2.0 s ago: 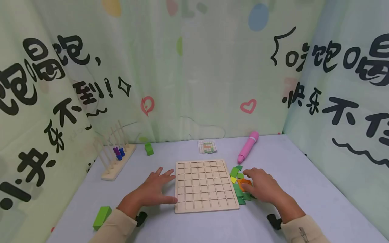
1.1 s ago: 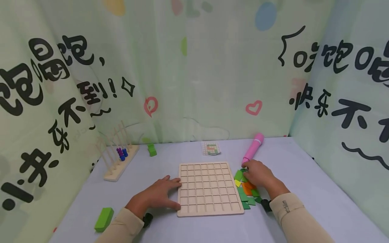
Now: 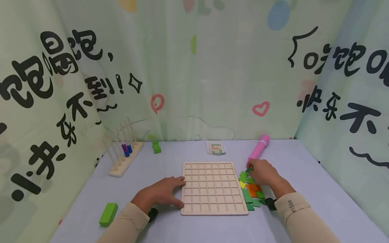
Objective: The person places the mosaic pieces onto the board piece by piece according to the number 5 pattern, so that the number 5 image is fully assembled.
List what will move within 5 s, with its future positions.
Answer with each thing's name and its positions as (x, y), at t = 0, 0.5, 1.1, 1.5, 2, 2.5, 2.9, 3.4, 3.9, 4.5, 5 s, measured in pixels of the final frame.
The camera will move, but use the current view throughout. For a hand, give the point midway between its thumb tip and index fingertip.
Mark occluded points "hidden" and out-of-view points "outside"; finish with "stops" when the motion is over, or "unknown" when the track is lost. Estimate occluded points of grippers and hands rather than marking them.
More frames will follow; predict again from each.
dark green quarter-circle tile: (249, 169) (228, 169) (209, 171) (203, 171) stops
right hand: (253, 170) (231, 167) (214, 168) (209, 168) (207, 168) (209, 169) (221, 174) (245, 182) (262, 195) (266, 200) (263, 194)

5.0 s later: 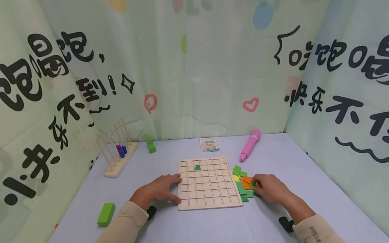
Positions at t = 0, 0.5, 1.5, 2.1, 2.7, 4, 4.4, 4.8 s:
orange square tile: (247, 180) (247, 180) (242, 174) (231, 172) (206, 174) (197, 173) stops
right hand: (256, 186) (252, 181) (248, 174) (234, 171) (211, 171) (203, 171) (212, 173) (235, 175)

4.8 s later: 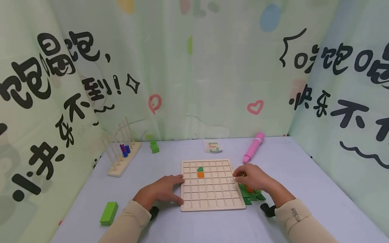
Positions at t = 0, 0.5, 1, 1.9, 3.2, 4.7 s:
orange square tile: hidden (253, 182) (253, 183) (254, 183) (226, 178) (201, 181)
right hand: (238, 177) (254, 178) (257, 180) (258, 181) (231, 176) (206, 179)

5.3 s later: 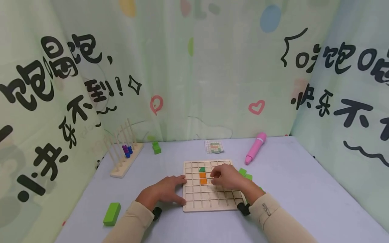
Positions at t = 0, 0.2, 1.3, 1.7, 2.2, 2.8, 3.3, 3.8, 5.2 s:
orange square tile: (248, 183) (248, 183) (248, 183) (248, 183) (249, 183) (240, 177) (221, 179) (212, 181) (211, 181)
right hand: (217, 178) (227, 177) (252, 180) (253, 181) (254, 181) (244, 176) (226, 177) (217, 178) (228, 177)

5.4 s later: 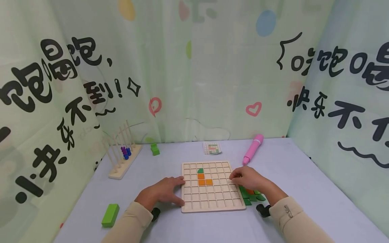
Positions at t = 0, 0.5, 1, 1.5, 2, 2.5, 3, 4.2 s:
orange square tile: (250, 192) (250, 192) (250, 191) (250, 190) (251, 189) (241, 182) (226, 179) (216, 182)
right hand: (235, 179) (252, 186) (253, 189) (254, 189) (255, 187) (245, 181) (230, 178) (221, 179)

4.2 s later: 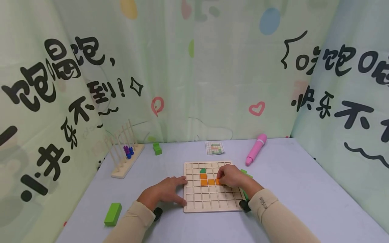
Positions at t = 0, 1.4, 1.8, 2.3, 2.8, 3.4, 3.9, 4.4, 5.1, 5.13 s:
light green square tile: hidden hidden hidden (244, 171) (230, 170) (211, 169) stops
right hand: (224, 179) (248, 170) (247, 171) (247, 170) (235, 168) (216, 167) (214, 167) (220, 167) (246, 173) (247, 173)

